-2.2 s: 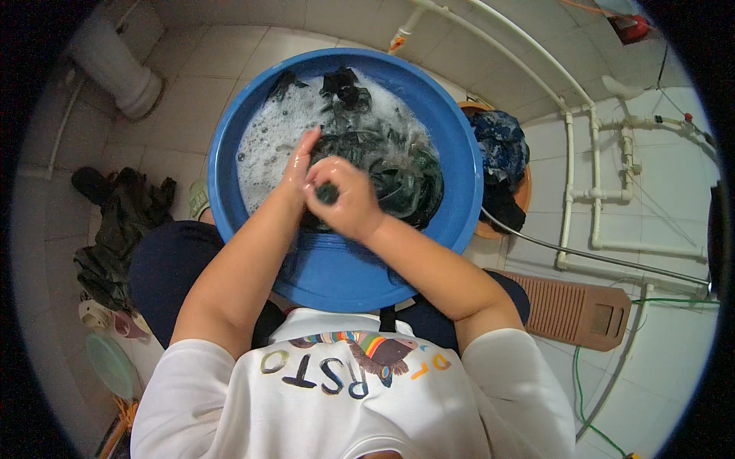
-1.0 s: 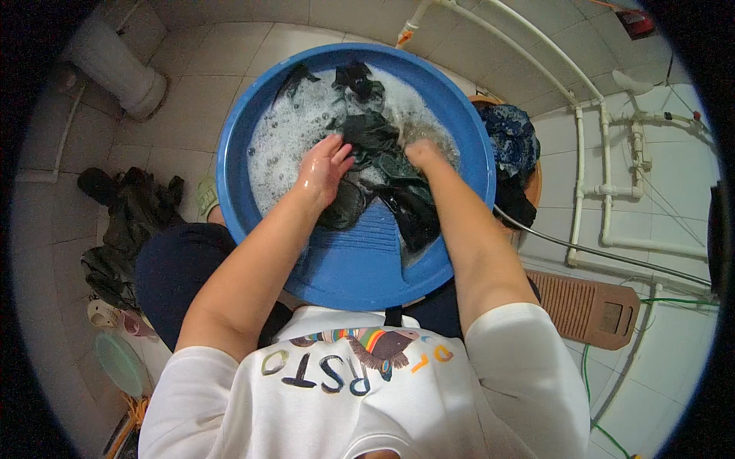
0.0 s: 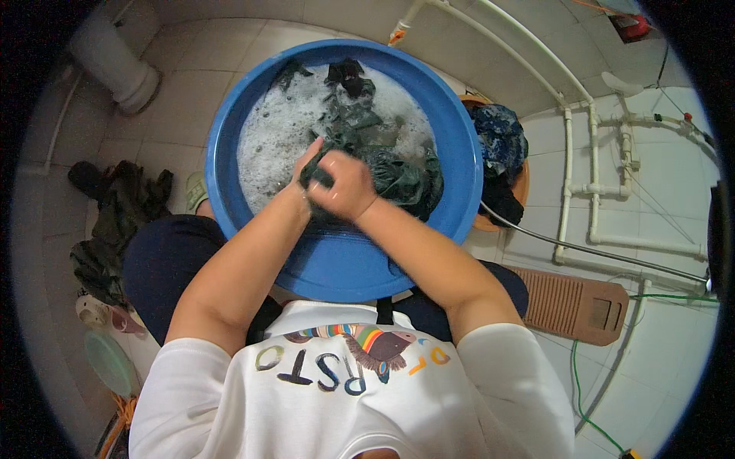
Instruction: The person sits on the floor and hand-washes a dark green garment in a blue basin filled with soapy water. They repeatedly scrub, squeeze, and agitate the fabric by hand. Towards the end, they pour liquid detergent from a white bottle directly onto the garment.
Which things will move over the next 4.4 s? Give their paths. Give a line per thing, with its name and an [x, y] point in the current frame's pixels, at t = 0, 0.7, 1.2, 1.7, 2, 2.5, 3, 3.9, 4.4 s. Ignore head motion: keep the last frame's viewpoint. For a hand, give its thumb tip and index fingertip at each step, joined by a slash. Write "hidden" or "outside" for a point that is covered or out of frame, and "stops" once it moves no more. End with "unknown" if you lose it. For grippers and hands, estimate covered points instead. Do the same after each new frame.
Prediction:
dark green garment: [370, 161] [371, 154] [366, 163] [353, 157] [360, 163] [351, 159] [375, 164] [350, 158] [341, 141]
left hand: [318, 138]/[334, 145] [328, 125]/[333, 123] [329, 138]/[343, 143] [333, 136]/[354, 145] [350, 138]/[332, 112] [312, 140]/[317, 121] [314, 140]/[329, 142] [318, 166]/[297, 149] [371, 194]/[374, 183]
right hand: [311, 184]/[318, 169] [394, 142]/[402, 135] [300, 192]/[309, 182] [354, 136]/[363, 135] [382, 130]/[381, 125] [384, 183]/[398, 153] [307, 218]/[317, 170] [388, 203]/[397, 191] [382, 149]/[384, 123]

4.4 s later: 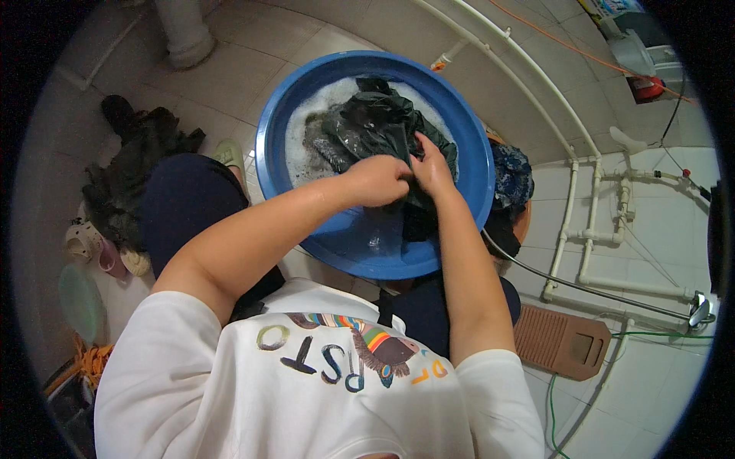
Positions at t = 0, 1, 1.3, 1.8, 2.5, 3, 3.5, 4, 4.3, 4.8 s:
dark green garment: [379, 138] [393, 175] [368, 165] [380, 171] [394, 163] [392, 178] [416, 177] [411, 172] [386, 176] [375, 164]
left hand: [398, 185]/[401, 178] [384, 167]/[388, 154] [404, 234]/[392, 222] [366, 172]/[356, 158] [419, 205]/[413, 203] [376, 129]/[385, 137] [385, 142]/[398, 154] [372, 136]/[386, 155] [375, 111]/[385, 116] [306, 137]/[295, 137]
right hand: [410, 155]/[416, 133] [416, 160]/[420, 161] [385, 147]/[392, 122] [401, 150]/[407, 150] [448, 157]/[440, 153] [432, 151]/[434, 148] [391, 145]/[385, 156] [362, 161]/[364, 166] [412, 130]/[407, 135] [325, 142]/[339, 123]

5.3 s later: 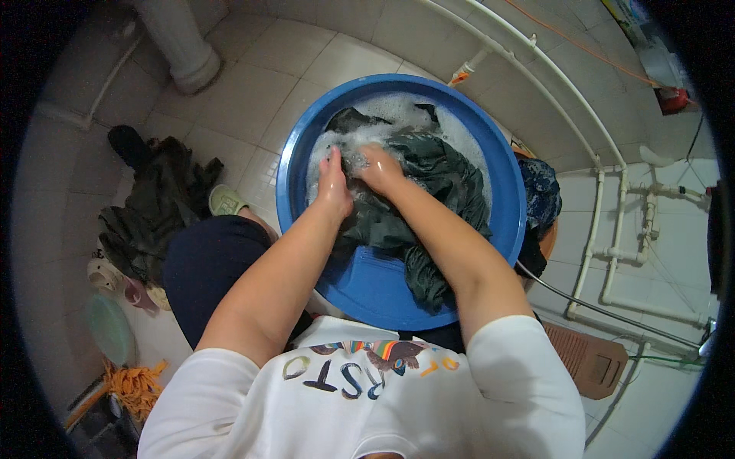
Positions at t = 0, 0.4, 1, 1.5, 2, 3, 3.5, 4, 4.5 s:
dark green garment: [408, 189] [411, 192] [393, 197] [406, 192] [430, 198] [409, 207] [394, 198] [397, 198] [423, 199]
left hand: [336, 148]/[341, 150] [347, 161]/[361, 163] [334, 147]/[348, 149] [338, 143]/[330, 147] [375, 160]/[382, 160] [401, 184]/[398, 171] [341, 168]/[345, 167] [341, 155]/[346, 151] [368, 166]/[377, 170]
right hand: [356, 169]/[362, 165] [341, 178]/[352, 179] [369, 143]/[386, 138] [362, 170]/[366, 157] [386, 170]/[389, 160] [407, 173]/[406, 147] [398, 153]/[412, 139] [384, 170]/[387, 158] [358, 185]/[367, 185]

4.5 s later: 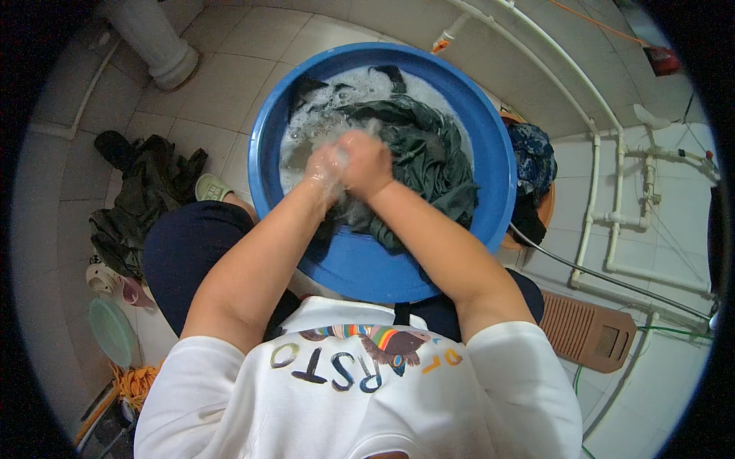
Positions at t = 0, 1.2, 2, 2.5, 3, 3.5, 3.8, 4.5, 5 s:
dark green garment: [402, 163] [397, 160] [391, 172] [382, 169] [371, 151] [366, 163] [376, 160] [401, 169] [406, 170]
left hand: [343, 135]/[354, 139] [330, 120]/[347, 131] [382, 167]/[371, 155] [378, 165]/[381, 147] [303, 117]/[322, 118] [327, 142]/[330, 145] [337, 119]/[317, 120] [340, 138]/[353, 138] [347, 129]/[364, 136]
right hand: [331, 154]/[340, 153] [326, 179]/[333, 163] [387, 116]/[393, 123] [393, 165]/[393, 131] [388, 115]/[397, 112] [350, 137]/[359, 137] [359, 136]/[362, 129] [319, 172]/[328, 169] [345, 154]/[357, 159]

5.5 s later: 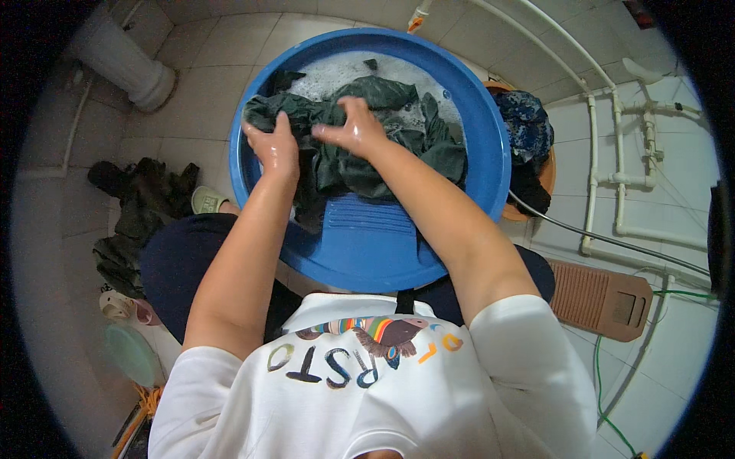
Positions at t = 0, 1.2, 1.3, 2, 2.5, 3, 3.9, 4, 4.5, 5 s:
dark green garment: [362, 151] [388, 154] [388, 154] [395, 156] [357, 157] [382, 145] [362, 152] [358, 154] [379, 139] [390, 146]
left hand: [285, 115]/[256, 111] [326, 132]/[340, 131] [323, 137]/[336, 132] [317, 119]/[334, 125] [304, 130]/[284, 128] [296, 103]/[320, 103] [308, 107]/[315, 112] [307, 116]/[286, 111] [308, 111]/[323, 114] [329, 134]/[342, 131]
right hand: [327, 121]/[347, 101] [310, 194]/[319, 163] [310, 183]/[325, 158] [321, 158]/[339, 144] [341, 129]/[353, 124] [306, 158]/[311, 134] [345, 102]/[368, 102] [338, 119]/[370, 108] [332, 137]/[339, 120] [342, 123]/[358, 126]

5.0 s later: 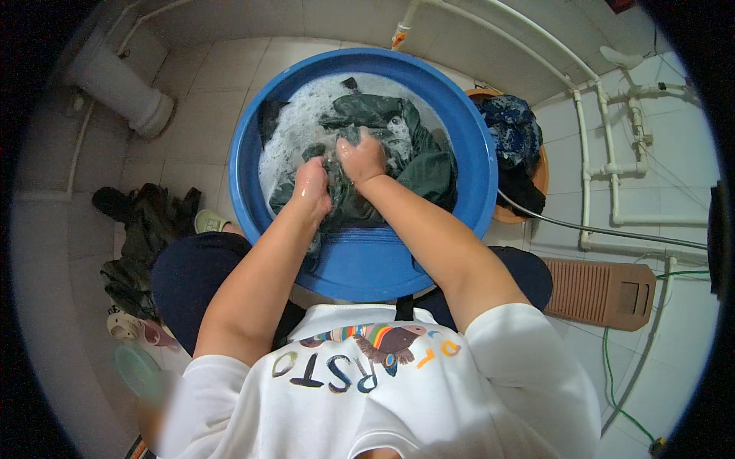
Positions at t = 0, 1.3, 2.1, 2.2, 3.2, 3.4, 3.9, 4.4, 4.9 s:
dark green garment: [379, 161] [373, 165] [366, 172] [365, 170] [369, 172] [364, 193] [361, 183] [379, 179] [362, 193]
left hand: [321, 153]/[332, 149] [303, 150]/[316, 145] [397, 216]/[388, 205] [401, 215]/[393, 209] [330, 147]/[341, 153] [337, 151]/[347, 149] [318, 145]/[329, 148] [323, 155]/[332, 148] [313, 140]/[323, 140]
right hand: [331, 142]/[347, 143] [294, 195]/[302, 173] [375, 124]/[397, 102] [371, 127]/[392, 105] [316, 205]/[315, 198] [332, 149]/[342, 152] [379, 141]/[393, 138] [314, 195]/[324, 191] [355, 136]/[376, 134]

